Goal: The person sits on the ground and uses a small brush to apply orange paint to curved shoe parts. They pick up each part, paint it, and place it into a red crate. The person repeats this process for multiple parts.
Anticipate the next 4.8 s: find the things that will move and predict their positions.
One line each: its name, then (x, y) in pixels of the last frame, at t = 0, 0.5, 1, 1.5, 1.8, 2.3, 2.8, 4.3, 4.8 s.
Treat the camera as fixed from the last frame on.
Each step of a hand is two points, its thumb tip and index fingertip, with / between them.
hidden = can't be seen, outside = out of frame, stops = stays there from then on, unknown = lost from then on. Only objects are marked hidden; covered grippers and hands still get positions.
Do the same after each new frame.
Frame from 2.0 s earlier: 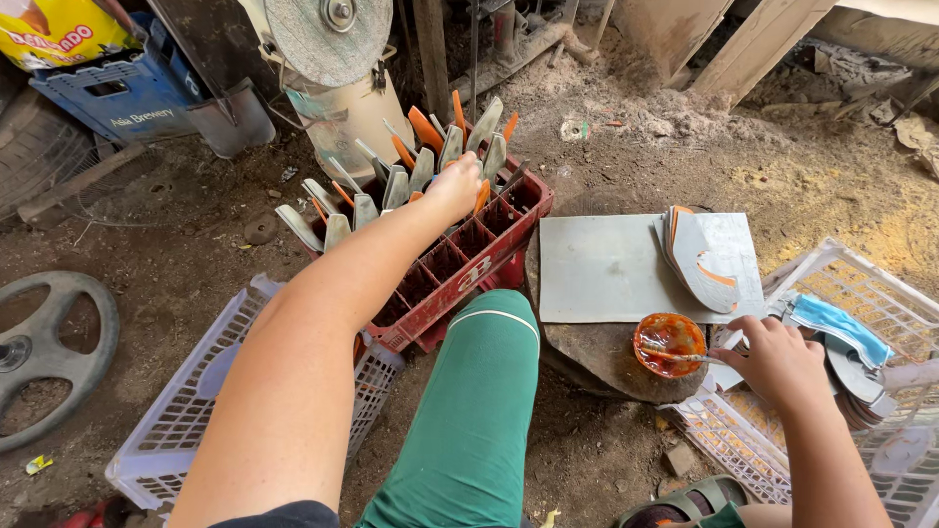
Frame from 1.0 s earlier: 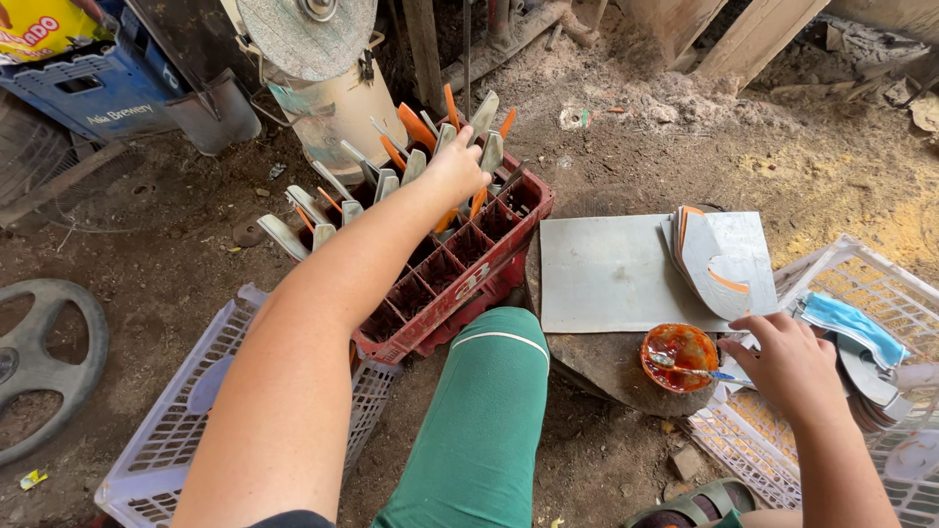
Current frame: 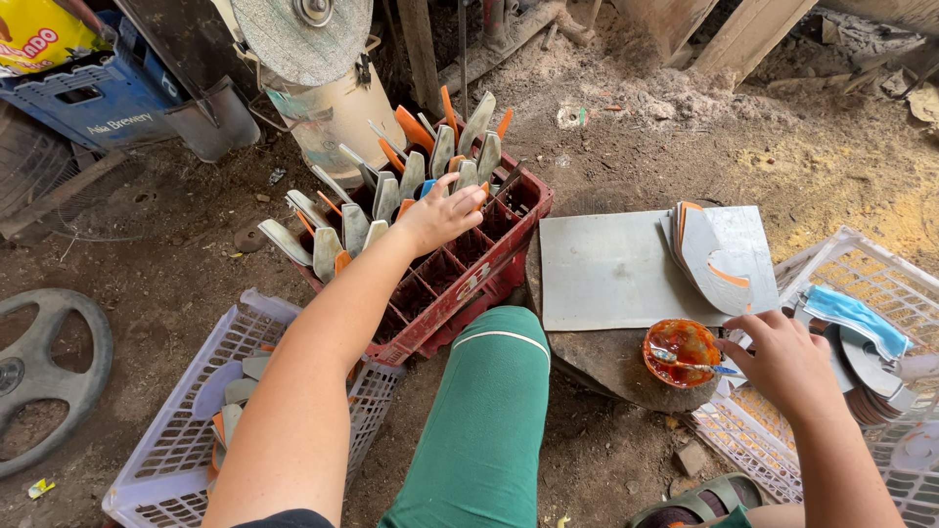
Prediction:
grey curved flat piece: (704, 263) (704, 263) (704, 263) (704, 263) (704, 263) (706, 241) (690, 238) (550, 235) (600, 236)
left hand: (457, 220)/(472, 215) (452, 222)/(466, 208) (448, 234)/(461, 208) (585, 237)/(576, 200) (652, 257)/(647, 244) (642, 271)/(642, 262) (631, 269)/(632, 260) (558, 249)/(568, 249) (585, 238)/(589, 222)
right hand: (720, 346)/(728, 331) (721, 351)/(732, 332) (728, 353)/(740, 334) (724, 300)/(738, 290) (683, 281)/(712, 268) (700, 263)/(718, 260) (681, 279)/(705, 270) (616, 261)/(636, 274) (616, 261)/(612, 250)

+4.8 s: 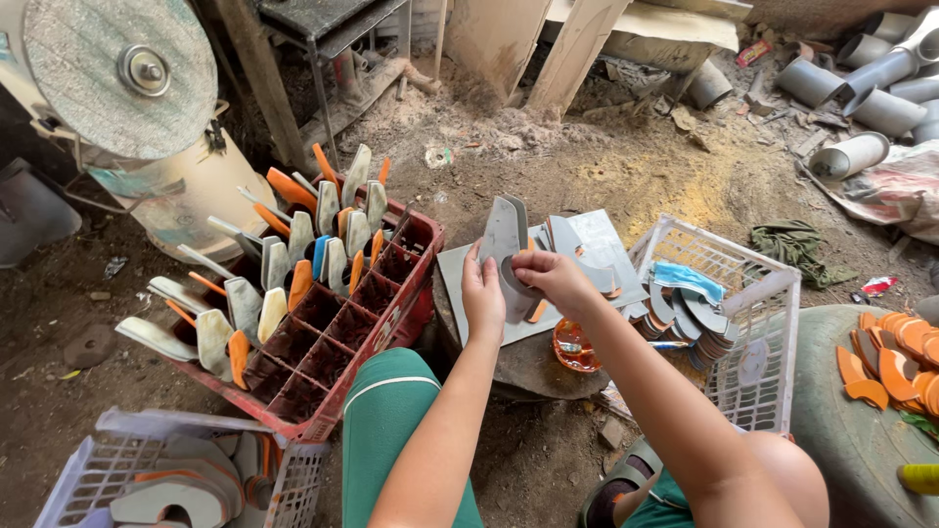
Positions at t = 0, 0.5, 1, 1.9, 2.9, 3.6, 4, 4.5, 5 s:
blue and white toothbrush: (640, 346) (640, 346) (640, 346) (640, 346) (614, 350) (655, 331) (692, 323) (708, 319) (688, 323)
grey curved flat piece: (505, 252) (523, 254) (582, 273) (605, 299) (590, 291) (579, 291) (576, 291) stops
left hand: (489, 258)/(488, 243) (516, 258)/(506, 249) (588, 307)/(579, 266) (575, 347)/(576, 307) (563, 341)/(561, 307) (553, 342)/(549, 310) (546, 339)/(545, 308) (547, 337)/(546, 306) (554, 335)/(550, 299)
right hand: (518, 273)/(512, 265) (549, 262)/(543, 263) (597, 240)/(579, 235) (624, 245)/(616, 267) (625, 361)/(618, 342) (675, 344)/(672, 334) (694, 350)/(695, 338) (712, 348)/(713, 339) (699, 349)/(702, 335)

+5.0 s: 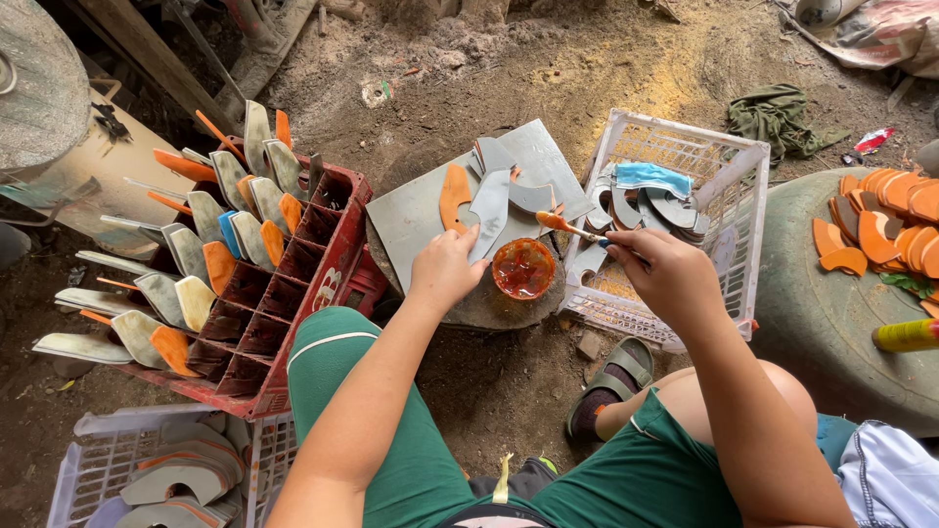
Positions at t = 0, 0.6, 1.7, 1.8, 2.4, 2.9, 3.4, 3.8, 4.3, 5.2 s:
blue and white toothbrush: (577, 230) (543, 268) (567, 271) (567, 271) (567, 271) (567, 271) (542, 269) (539, 264) (572, 262) (579, 255)
grey curved flat piece: (490, 208) (526, 221) (551, 246) (551, 246) (549, 245) (547, 245) (505, 218) (502, 223) stops
left hand: (485, 264)/(476, 227) (502, 277)/(508, 238) (528, 301)/(533, 254) (527, 301)/(532, 254) (518, 293)/(528, 254) (521, 295)/(526, 252) (489, 275)/(484, 239) (486, 277)/(481, 244) stops
right hand: (610, 254)/(613, 238) (568, 274)/(567, 269) (572, 232)/(573, 191) (571, 231)/(572, 193) (557, 228)/(569, 203) (554, 226)/(565, 204) (570, 267)/(582, 253) (571, 269)/(570, 264) (602, 269)/(603, 261) (614, 261)/(617, 251)

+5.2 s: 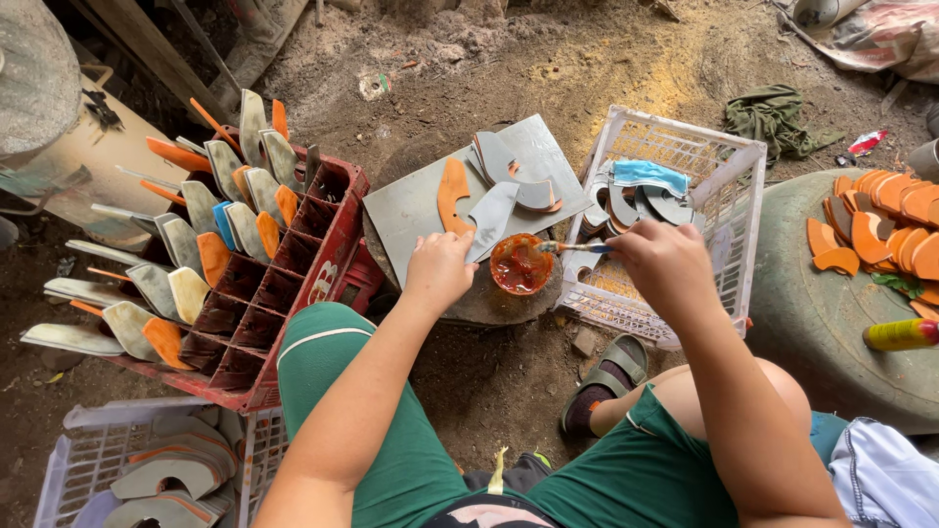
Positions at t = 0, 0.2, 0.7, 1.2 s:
blue and white toothbrush: (574, 246) (555, 249) (612, 215) (543, 236)
right hand: (608, 252)/(611, 243) (592, 254)/(592, 248) (648, 230)/(646, 214) (572, 253)/(573, 240)

